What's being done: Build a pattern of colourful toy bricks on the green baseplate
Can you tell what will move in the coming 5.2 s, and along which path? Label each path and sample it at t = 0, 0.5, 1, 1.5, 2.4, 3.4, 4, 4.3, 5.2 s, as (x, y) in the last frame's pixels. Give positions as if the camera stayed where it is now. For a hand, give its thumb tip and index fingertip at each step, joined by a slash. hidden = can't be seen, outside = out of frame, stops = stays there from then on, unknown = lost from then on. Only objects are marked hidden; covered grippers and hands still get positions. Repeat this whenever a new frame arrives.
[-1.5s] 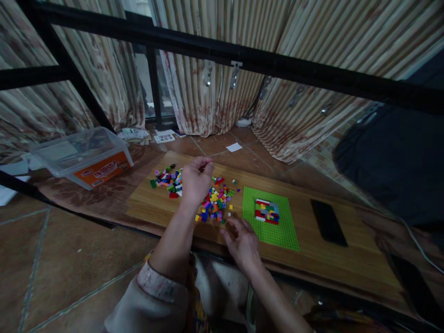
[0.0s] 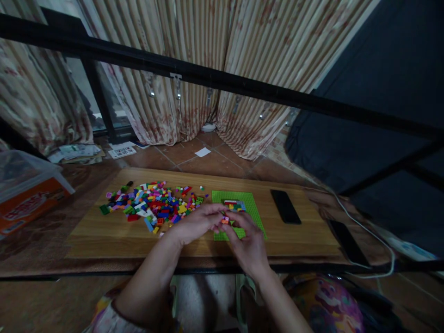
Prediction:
small orange brick: (225, 222) (238, 243) (234, 232) (230, 227) (235, 216) hidden hidden hidden hidden
small pink brick: (226, 218) hidden hidden hidden (236, 219) hidden hidden (234, 224) (232, 220)
light purple square brick: hidden hidden hidden (227, 230) (229, 220) (231, 224) (230, 226) (229, 223) (225, 222)
left hand: (231, 218)/(231, 218) (242, 240)/(235, 242) (239, 229)/(232, 231) (233, 224)/(228, 226) (231, 224)/(234, 215) (230, 229)/(235, 226) (229, 229)/(233, 229) (230, 227)/(230, 225) (236, 225)/(233, 223)
right hand: (226, 226)/(224, 215) (237, 248)/(233, 241) (235, 236)/(231, 231) (232, 230)/(228, 226) (237, 223)/(235, 218) (234, 224)/(232, 221) (234, 224)/(235, 221) (236, 221)/(237, 219) (233, 220)/(230, 225)

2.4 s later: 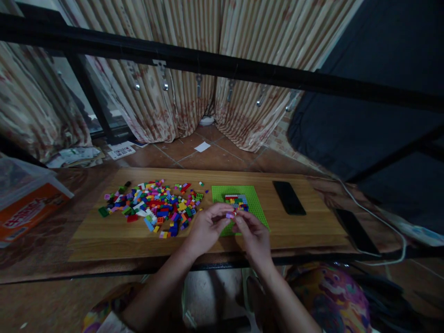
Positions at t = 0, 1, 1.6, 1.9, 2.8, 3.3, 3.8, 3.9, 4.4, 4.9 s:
small orange brick: (235, 212) hidden hidden hidden hidden (263, 215) (249, 209) (247, 208) stops
light purple square brick: (229, 216) (231, 220) (230, 222) (229, 219) (225, 218) (222, 218) (234, 223) (236, 224) (243, 224) (246, 226)
left hand: (231, 220)/(234, 210) (230, 226)/(236, 222) (230, 225)/(234, 225) (230, 223)/(231, 221) (237, 220)/(233, 219) (225, 210)/(222, 209) (234, 217)/(239, 217) (236, 218)/(241, 214) (243, 219)/(242, 208) (246, 220)/(243, 206)
right hand: (237, 219)/(236, 213) (234, 220)/(232, 217) (234, 220)/(236, 216) (236, 216)/(237, 214) (234, 215)/(231, 221) (263, 213)/(263, 219) (250, 210)/(248, 211) (249, 209)/(246, 208) (247, 207)/(245, 209) (248, 205)/(250, 205)

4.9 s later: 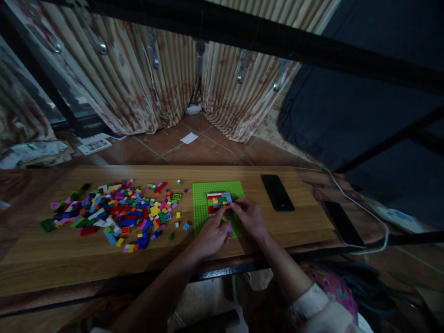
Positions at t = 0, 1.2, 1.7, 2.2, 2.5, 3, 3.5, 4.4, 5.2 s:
small pink brick: hidden hidden (232, 214) (229, 206) (225, 202) hidden hidden hidden hidden
light purple square brick: (230, 229) (225, 230) hidden hidden hidden hidden hidden hidden (198, 207)
left hand: (229, 223)/(227, 206) (224, 218)/(224, 205) (222, 222)/(225, 212) (220, 222)/(224, 214) (220, 224)/(221, 212) (213, 215)/(216, 205) (212, 214)/(214, 202) (213, 215)/(214, 202) (205, 210)/(207, 205)
right hand: (231, 205)/(234, 204) (255, 220)/(255, 217) (238, 212)/(238, 209) (226, 209)/(228, 205) (224, 204)/(224, 202) (210, 199)/(206, 200) (214, 198)/(213, 195) (213, 197)/(213, 194) (232, 202)/(230, 203)

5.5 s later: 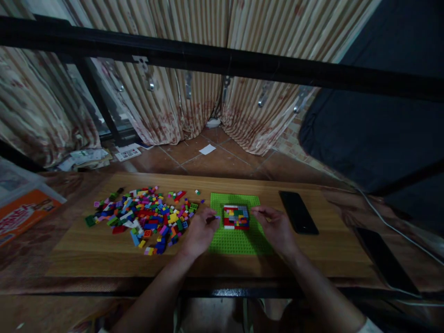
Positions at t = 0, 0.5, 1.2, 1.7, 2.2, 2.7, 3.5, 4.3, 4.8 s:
light purple square brick: (216, 217) (208, 221) (196, 226) stops
tiny dark purple brick: (203, 201) (203, 201) (213, 203) (222, 205) (226, 210) (226, 210) hidden hidden hidden
left hand: (218, 221)/(218, 216) (211, 219)/(217, 221) (200, 203)/(202, 201) (218, 207)/(224, 207) (223, 211)/(228, 211) (223, 212)/(228, 211) (223, 215)/(227, 217) (216, 208)/(222, 203) (187, 214)/(193, 220)
right hand: (254, 212)/(251, 211) (260, 211)/(255, 210) (256, 214)/(253, 214) (259, 211)/(255, 212) (260, 211)/(255, 212) (257, 215)/(254, 212) (249, 222)/(244, 211) stops

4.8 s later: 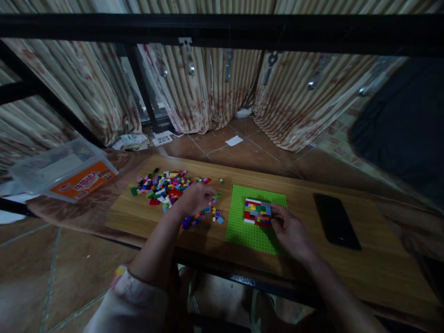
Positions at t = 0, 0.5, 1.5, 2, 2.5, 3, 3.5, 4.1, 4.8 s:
small yellow brick: hidden hidden hidden (233, 196) (249, 206) (248, 206) hidden hidden hidden
left hand: (211, 199)/(216, 205) (203, 208)/(212, 207) (213, 202)/(215, 202) (232, 199)/(235, 201) (249, 205)/(253, 208) (247, 207)/(250, 207) (246, 212)/(249, 210) (244, 217)/(250, 210) (211, 204)/(217, 207)

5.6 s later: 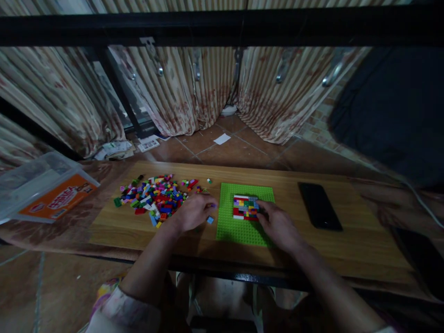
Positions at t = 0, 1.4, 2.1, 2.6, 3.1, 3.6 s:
light purple square brick: (214, 205) (245, 208) (246, 208) (244, 209) (242, 209) (240, 209)
left hand: (214, 209)/(217, 212) (243, 209)/(247, 209) (244, 209)/(248, 209) (243, 215)/(250, 211) (244, 215)/(248, 212) (212, 190)/(218, 181)
right hand: (259, 214)/(255, 203) (259, 214)/(254, 203) (260, 214)/(254, 203) (260, 214)/(254, 203) (260, 215)/(254, 203) (262, 220)/(258, 212)

